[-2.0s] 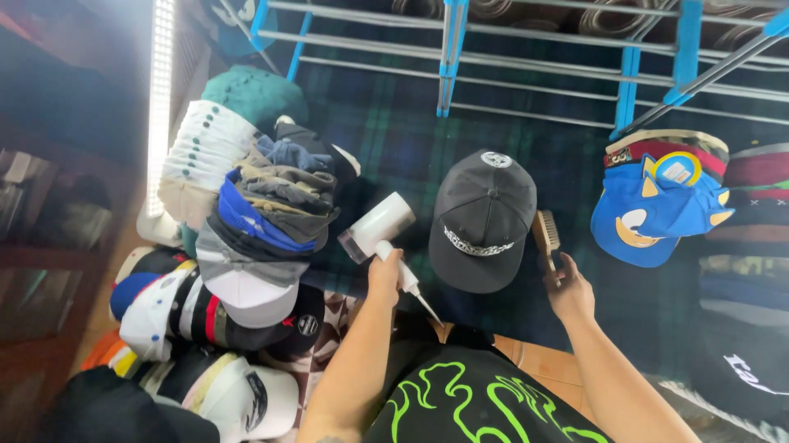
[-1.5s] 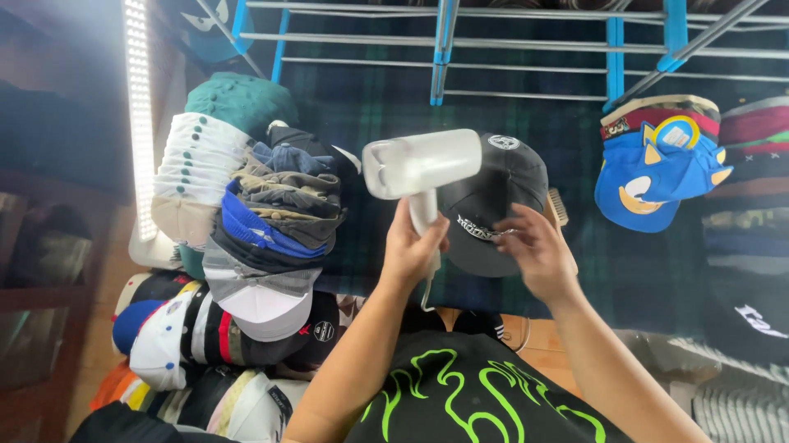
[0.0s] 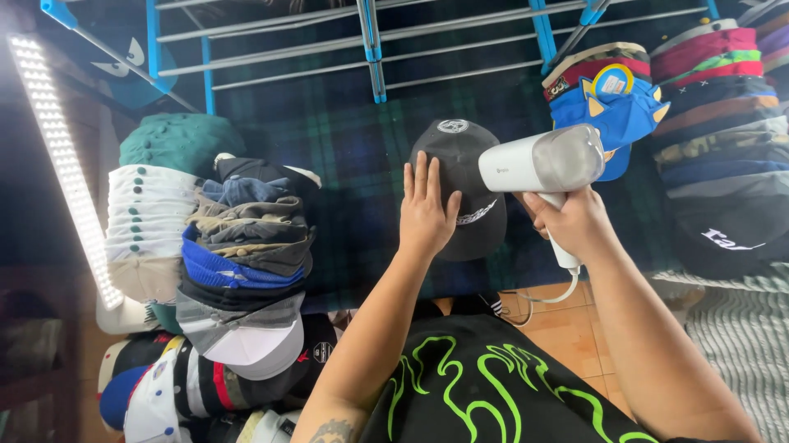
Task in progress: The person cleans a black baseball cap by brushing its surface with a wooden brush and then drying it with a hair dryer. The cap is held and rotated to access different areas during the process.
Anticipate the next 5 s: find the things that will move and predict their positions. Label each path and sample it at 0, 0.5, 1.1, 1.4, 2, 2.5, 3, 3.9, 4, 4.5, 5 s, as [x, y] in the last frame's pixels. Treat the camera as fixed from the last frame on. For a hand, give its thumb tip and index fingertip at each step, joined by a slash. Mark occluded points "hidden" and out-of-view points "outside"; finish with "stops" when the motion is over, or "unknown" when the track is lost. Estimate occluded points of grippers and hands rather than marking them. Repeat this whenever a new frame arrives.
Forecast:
white handheld dryer/steamer: [542, 166] [557, 161] [551, 184] [552, 184] [550, 182] [546, 155] [554, 139] [532, 102] [527, 101] [507, 86] [488, 90]
black baseball cap with white logos: [464, 187] [469, 186] [468, 183] [472, 181] [473, 183] [474, 183] [473, 182] [472, 179] [474, 177] [474, 169] [474, 166]
left hand: [457, 194]/[434, 161] [463, 187]/[436, 157] [460, 184]/[433, 157] [465, 181]/[434, 155] [467, 182]/[436, 155] [466, 182]/[435, 155] [464, 182]/[435, 155] [473, 176]/[429, 154] [477, 168]/[426, 149] [483, 156]/[426, 143] [483, 157]/[426, 144]
right hand: [521, 198]/[544, 200] [538, 190]/[547, 205] [543, 207]/[543, 213] [542, 206]/[542, 201] [543, 204]/[546, 200] [545, 177]/[541, 170] [555, 163]/[549, 152] [545, 127]/[538, 121] [546, 124]/[536, 117] [528, 103]/[521, 101] [510, 106]/[493, 105]

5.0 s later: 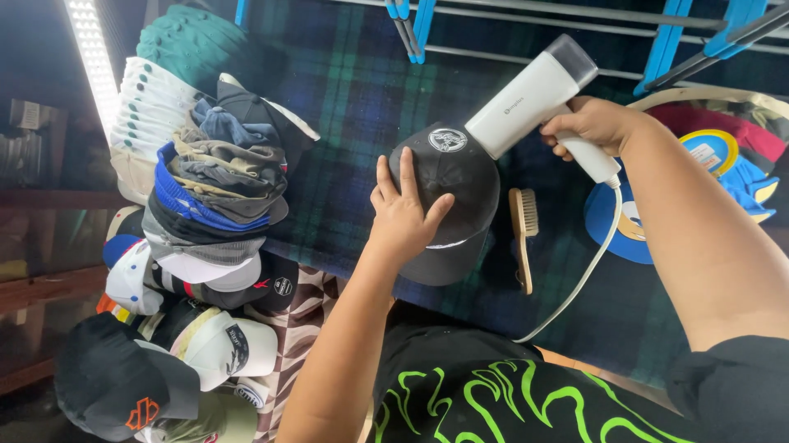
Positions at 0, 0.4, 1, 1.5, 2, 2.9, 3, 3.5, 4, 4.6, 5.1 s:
white handheld dryer/steamer: [533, 100] [533, 96] [484, 89] [439, 91] [435, 92] [386, 89] [392, 83] [354, 107] [408, 90] [384, 114] [343, 149]
black baseball cap with white logos: [449, 197] [444, 199] [428, 215] [423, 223] [422, 226] [373, 205] [370, 201] [363, 191] [363, 179] [359, 186] [362, 229]
left hand: [450, 197]/[405, 151] [450, 196]/[404, 151] [447, 197]/[402, 154] [447, 197]/[403, 156] [449, 198]/[390, 158] [400, 207]/[381, 168] [400, 207]/[381, 168] [397, 206]/[384, 168] [399, 206]/[388, 169] [396, 208]/[390, 173] [373, 253]/[387, 226]
right hand: [546, 132]/[534, 119] [556, 134]/[540, 105] [519, 122]/[496, 92] [469, 123]/[463, 98] [467, 123]/[462, 89] [403, 103]/[425, 94] [404, 98]/[425, 75] [372, 110]/[383, 105] [419, 91]/[443, 86] [393, 110]/[415, 101] [353, 142]/[371, 134]

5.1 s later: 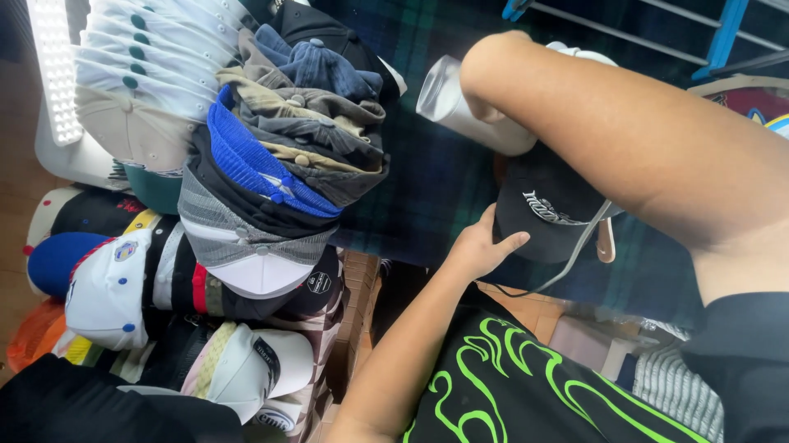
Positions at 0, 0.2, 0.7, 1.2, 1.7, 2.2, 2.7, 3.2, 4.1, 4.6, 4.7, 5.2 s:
white handheld dryer/steamer: [466, 113] [447, 110] [464, 106] [558, 101] [541, 145] [612, 155] [623, 143] [659, 124] [689, 74] [716, 76] [722, 88] [699, 88]
black baseball cap with white logos: [550, 207] [544, 218] [559, 225] [559, 225] [584, 185] [594, 189] [594, 188] [592, 192] [589, 195] [589, 197] [588, 199] [582, 193]
left hand: [525, 234]/[498, 203] [524, 240]/[508, 218] [479, 156]/[489, 135] [569, 121]/[565, 128] [553, 186]/[529, 165] [598, 207]/[581, 142] [608, 192]/[587, 150] [640, 176]/[604, 134] [664, 126]/[626, 72] [675, 128]/[646, 69] [685, 138]/[650, 77] [674, 143]/[630, 82]
right hand: [503, 105]/[496, 97] [482, 133]/[498, 115] [500, 142]/[507, 124] [546, 210]/[571, 146] [605, 191]/[645, 150] [593, 208]/[650, 150] [583, 213]/[641, 149] [589, 214]/[642, 151] [600, 212]/[652, 150] [602, 213]/[657, 150] [603, 213]/[658, 151] [594, 211]/[655, 150]

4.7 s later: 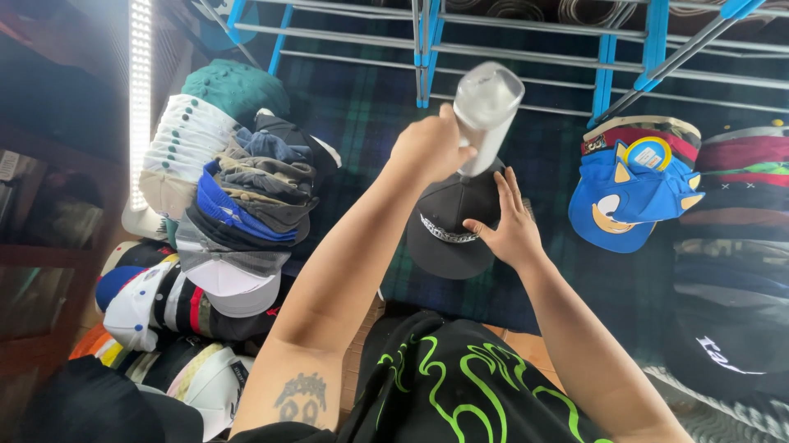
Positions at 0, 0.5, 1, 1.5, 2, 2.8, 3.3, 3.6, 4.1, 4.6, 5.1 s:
white handheld dryer/steamer: [486, 117] [467, 119] [435, 122] [428, 148] [397, 176] [385, 206] [371, 219] [369, 203] [372, 200] [375, 229] [380, 235]
left hand: [471, 151]/[443, 118] [458, 154]/[429, 122] [430, 155]/[399, 128] [430, 188]/[400, 163] [403, 210]/[380, 196] [391, 233]/[376, 240] [378, 235]/[376, 244] [374, 215]/[374, 229] [375, 212]/[374, 225] [380, 245]/[377, 256] [392, 249]/[388, 254]
right hand: [464, 223]/[498, 171] [463, 223]/[504, 173] [463, 223]/[504, 172] [464, 223]/[503, 171] [464, 223]/[504, 172] [464, 221]/[504, 171] [463, 222]/[504, 172] [464, 223]/[505, 173] [465, 224]/[506, 173] [467, 223]/[505, 176] [468, 222]/[480, 178]

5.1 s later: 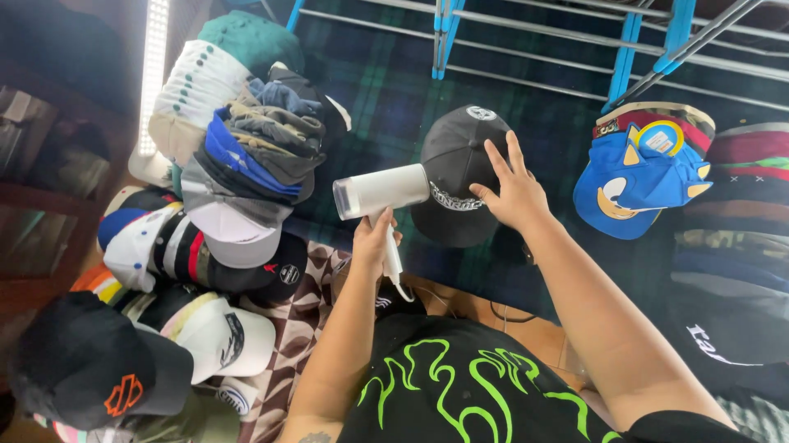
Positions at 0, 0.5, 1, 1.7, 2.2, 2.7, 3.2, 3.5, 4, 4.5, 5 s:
white handheld dryer/steamer: [381, 194] [392, 206] [400, 216] [408, 207] [426, 187] [488, 174] [507, 172] [524, 189] [536, 198] [542, 217] [540, 223]
black baseball cap with white logos: [464, 174] [466, 176] [468, 175] [472, 176] [475, 176] [448, 155] [464, 162] [464, 162] [464, 162] [468, 169] [461, 168]
left hand: [392, 208]/[388, 215] [399, 218]/[406, 227] [408, 223]/[421, 233] [430, 225]/[435, 242] [447, 211]/[423, 218] [491, 217]/[451, 179] [503, 208]/[465, 167] [512, 226]/[486, 178] [480, 212]/[484, 183] [458, 165]/[464, 135] [450, 163]/[459, 138]
right hand: [470, 186]/[486, 144] [478, 190]/[485, 146] [481, 191]/[486, 147] [481, 194]/[485, 147] [489, 195]/[489, 146] [496, 189]/[496, 138] [510, 215]/[522, 168] [504, 214]/[509, 187] [504, 204]/[522, 197] [519, 220]/[531, 221] [520, 225]/[521, 233]

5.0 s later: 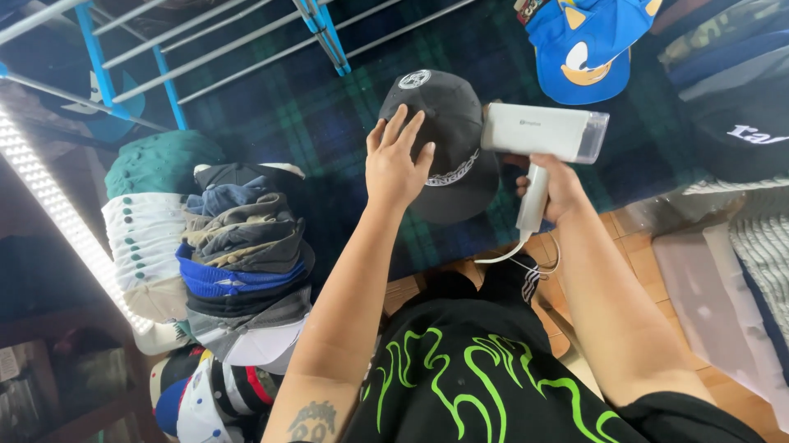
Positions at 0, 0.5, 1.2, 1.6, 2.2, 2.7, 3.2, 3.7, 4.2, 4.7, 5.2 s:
white handheld dryer/steamer: [544, 137] [512, 198] [475, 219] [432, 225] [473, 219] [529, 172] [542, 121] [518, 55] [509, 25] [559, 102] [543, 148]
black baseball cap with white logos: [444, 143] [440, 142] [444, 138] [445, 137] [443, 136] [445, 134] [447, 129] [450, 127] stops
left hand: [429, 144]/[420, 116] [425, 142]/[422, 118] [423, 140]/[423, 118] [419, 141]/[422, 120] [417, 143]/[420, 117] [419, 140]/[420, 115] [429, 125]/[421, 109] [441, 124]/[423, 102] stops
right hand: [528, 152]/[530, 156] [486, 221]/[485, 218] [451, 244]/[483, 207] [433, 252]/[456, 207] [486, 229]/[474, 204] [525, 185]/[508, 194] [541, 133]/[534, 147] [522, 63]/[522, 80] [509, 47]/[515, 49] [562, 130]/[573, 133] [555, 170]/[568, 152]

